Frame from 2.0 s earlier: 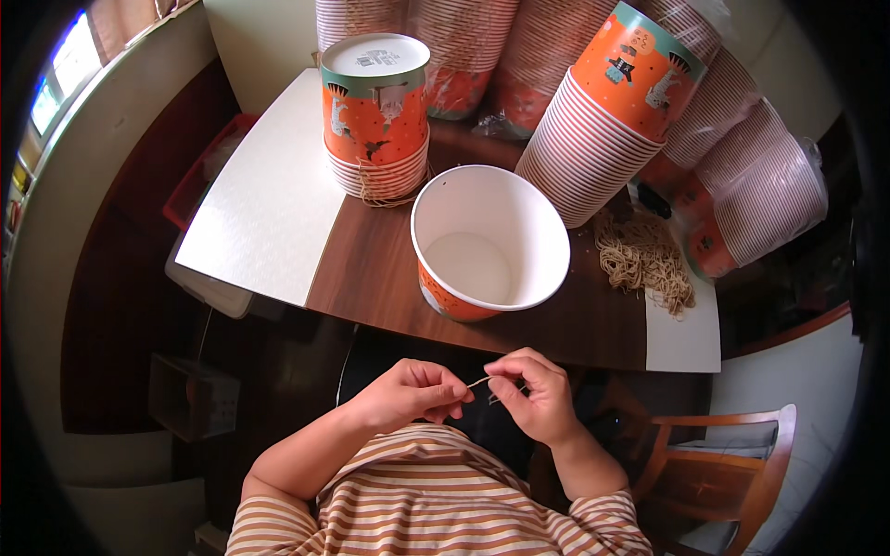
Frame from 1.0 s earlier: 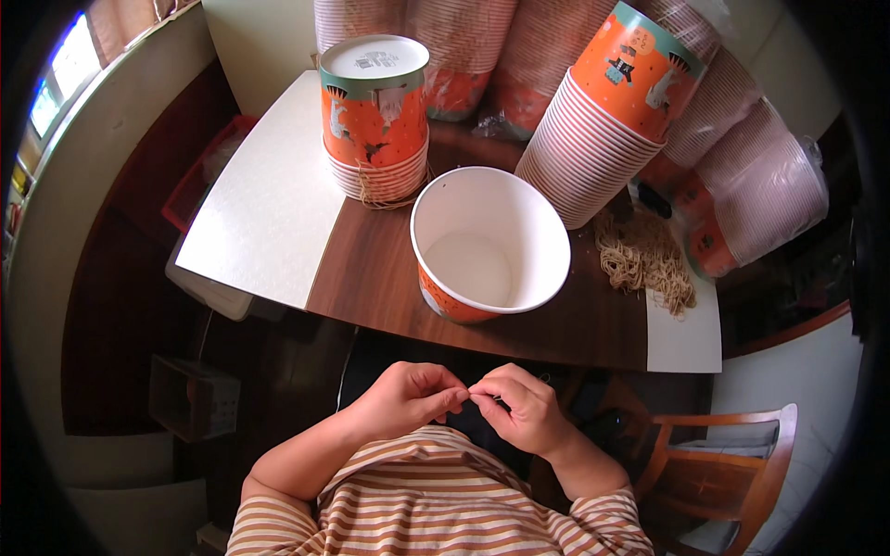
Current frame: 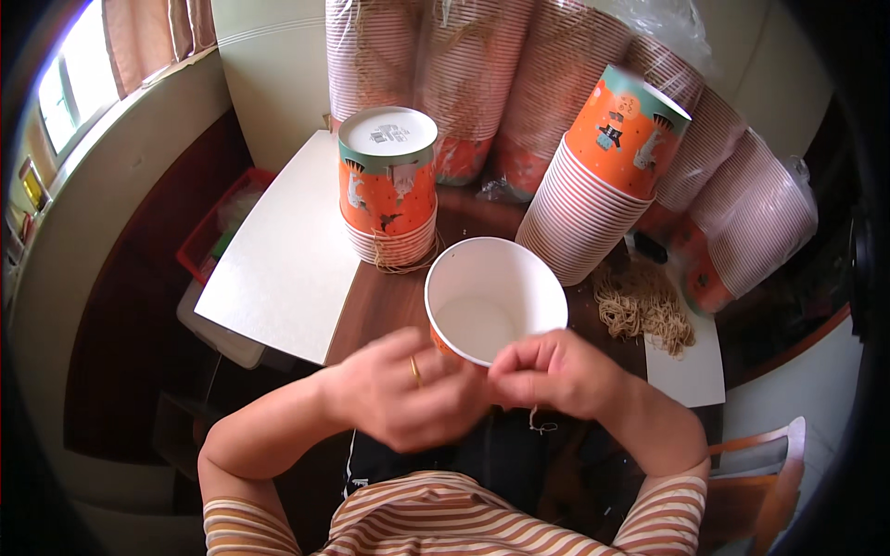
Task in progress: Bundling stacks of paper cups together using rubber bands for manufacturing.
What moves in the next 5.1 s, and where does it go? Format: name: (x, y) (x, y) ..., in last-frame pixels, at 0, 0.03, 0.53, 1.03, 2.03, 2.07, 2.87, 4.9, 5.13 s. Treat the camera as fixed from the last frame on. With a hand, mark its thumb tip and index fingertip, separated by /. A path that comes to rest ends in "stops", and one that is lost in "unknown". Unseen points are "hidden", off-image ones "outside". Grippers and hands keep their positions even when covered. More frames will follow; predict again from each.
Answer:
open orange paper bucket with white interior: (494, 303) (494, 303) (489, 313) (492, 314) (499, 317) (500, 314) (482, 306) (456, 293) (436, 285)
piece of beige twine: (534, 414) (529, 402) (543, 378) (542, 379) (541, 379) (541, 378) (459, 369) (428, 366) (424, 367)
left hand: (459, 396)/(476, 389) (453, 369)/(468, 359) (435, 247)/(442, 248) unknown
right hand: (498, 386)/(489, 391) (494, 361)/(486, 367) (465, 260)/(468, 263) (467, 255)/(470, 261) (455, 279)/(454, 278) (457, 280)/(455, 278) (459, 408)/(461, 403) (436, 373)/(436, 366) (427, 369)/(423, 366)

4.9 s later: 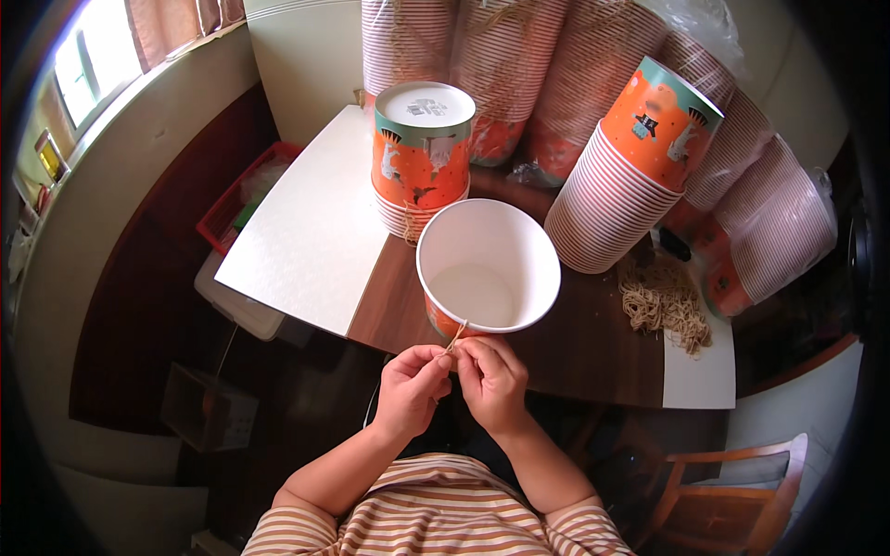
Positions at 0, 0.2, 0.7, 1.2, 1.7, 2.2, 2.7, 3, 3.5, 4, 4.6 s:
open orange paper bucket with white interior: (487, 271) (467, 262) (466, 263) stops
left hand: (442, 355)/(443, 354) (441, 351)/(442, 356) (441, 353)/(442, 356) (439, 361)/(436, 349) (441, 368)/(438, 349) (444, 362)/(446, 353) (437, 359)/(435, 357) (430, 347)/(431, 346) (430, 342)/(432, 341) (444, 352)/(443, 334) (429, 346)/(436, 346)

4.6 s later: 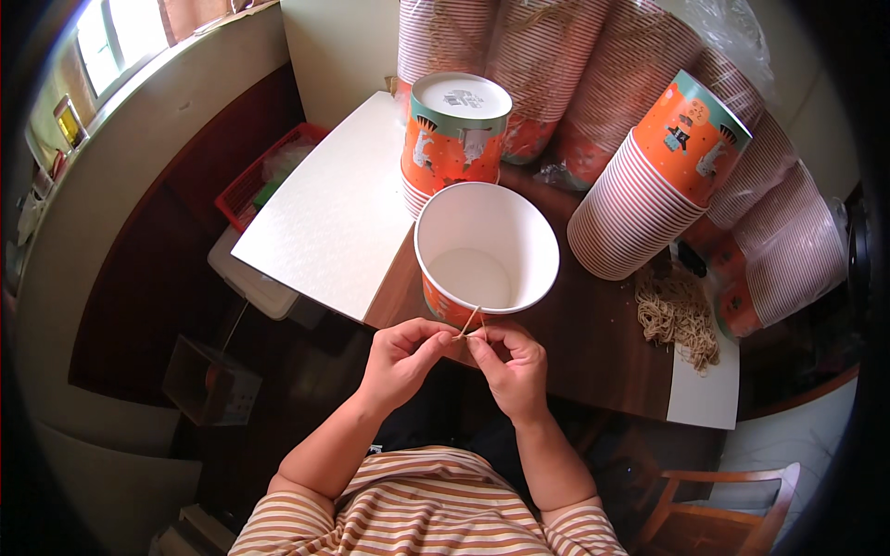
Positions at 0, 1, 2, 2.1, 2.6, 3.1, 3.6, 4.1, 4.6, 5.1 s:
open orange paper bucket with white interior: (484, 256) (479, 248) (491, 247) (490, 246) (491, 242) (492, 240) (492, 238) (521, 238) stops
piece of beige twine: (464, 331) (461, 332) (465, 340) (466, 339) (470, 341) (471, 339) (473, 335) (481, 356) (500, 372) (542, 352)
left hand: (447, 337)/(454, 338) (447, 349)/(450, 351) (457, 368)/(453, 372) (457, 370)/(453, 374) (462, 370)/(458, 376) (466, 370)/(461, 376) (465, 368)/(461, 373) (432, 398)/(437, 410) (430, 371)/(448, 393) (484, 412)/(492, 384)
right hand: (473, 339)/(474, 335) (469, 343)/(471, 337) (475, 309)/(472, 311) (476, 305)/(472, 308) (481, 295)/(478, 306) (483, 290)/(482, 299) (486, 289)/(487, 295) (503, 367)/(536, 331) (525, 372)/(528, 375) (520, 395)/(525, 396)

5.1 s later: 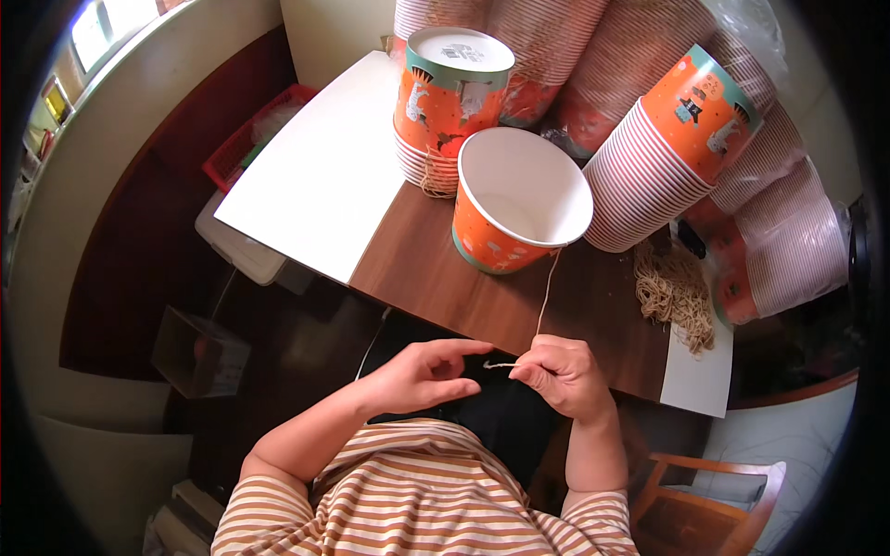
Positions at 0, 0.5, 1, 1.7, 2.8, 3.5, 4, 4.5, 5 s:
open orange paper bucket with white interior: (520, 199) (520, 199) (520, 199) (520, 199) (526, 198) (546, 272) (535, 281) (543, 281) (564, 292)
piece of beige twine: (540, 322) (542, 355) (517, 333) (513, 323) (499, 257) (514, 359) (555, 368) (558, 367) (622, 301)
left hand: (476, 385)/(486, 355) (446, 381)/(448, 383) (465, 377)/(465, 386) (460, 370)/(462, 376) (430, 255)/(427, 252) (494, 222)/(504, 209) (496, 216)/(508, 206) (519, 211)/(506, 208) (514, 255)/(504, 254)
right hand: (516, 368)/(520, 369) (557, 347)/(562, 353) (467, 390)/(460, 354) (479, 371)/(479, 365) (509, 262)/(513, 259) (526, 368)/(533, 361) (576, 343)/(580, 343) (578, 338)/(580, 341) (619, 303)/(620, 304)

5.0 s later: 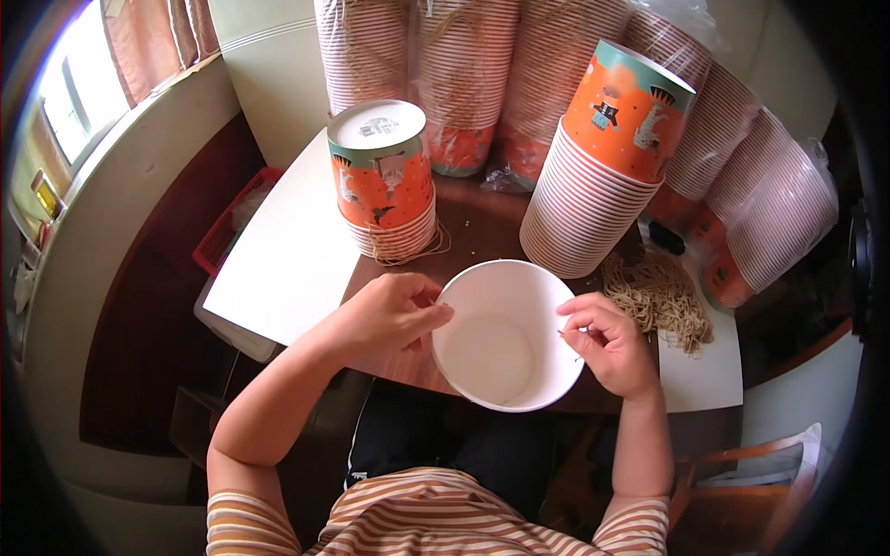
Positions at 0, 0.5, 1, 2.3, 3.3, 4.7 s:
open orange paper bucket with white interior: (508, 335) (502, 336) (501, 336) (504, 300) (489, 307) (491, 301)
piece of beige twine: (570, 331) (456, 310) (445, 310) (438, 362) (435, 327) (438, 327)
left hand: (447, 312)/(444, 311) (421, 309)/(428, 304) (422, 310)/(429, 303) (409, 406)/(414, 399) (430, 319)/(437, 320) (430, 346)/(438, 337)
right hand: (568, 333)/(569, 334) (467, 309)/(473, 305) (454, 308)/(461, 307) (502, 372)/(500, 351) (431, 321)/(438, 310) (453, 350)/(460, 343)

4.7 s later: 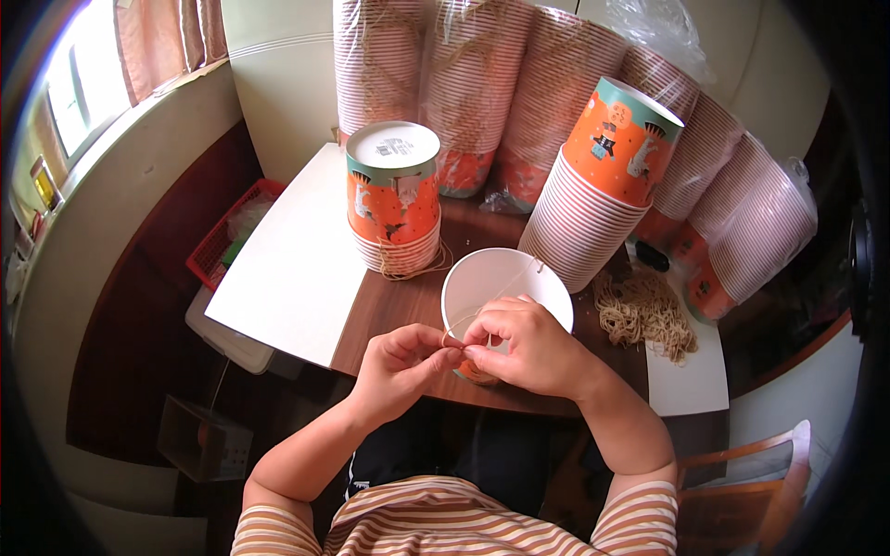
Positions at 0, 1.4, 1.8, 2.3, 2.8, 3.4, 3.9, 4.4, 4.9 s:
open orange paper bucket with white interior: (503, 310) (470, 298) (470, 296) (452, 292) (445, 294) (444, 294) (443, 293) (437, 292) (436, 292)
piece of beige twine: (456, 334) (444, 325) (448, 320) (438, 312) (433, 306) stops
left hand: (448, 351)/(455, 343) (439, 371)/(430, 368) (447, 373)/(440, 367) (441, 370)/(434, 368) (438, 374)/(432, 371) (439, 376)/(431, 375) (440, 374)/(430, 372) (435, 374)/(429, 369) (439, 378)/(432, 363)
right hand: (471, 353)/(477, 348) (468, 370)/(469, 365) (468, 366)/(471, 362) (454, 364)/(451, 357) (455, 367)/(449, 358) (452, 368)/(453, 363) (451, 363)/(449, 355) (452, 359)/(444, 354) (449, 363)/(441, 357)

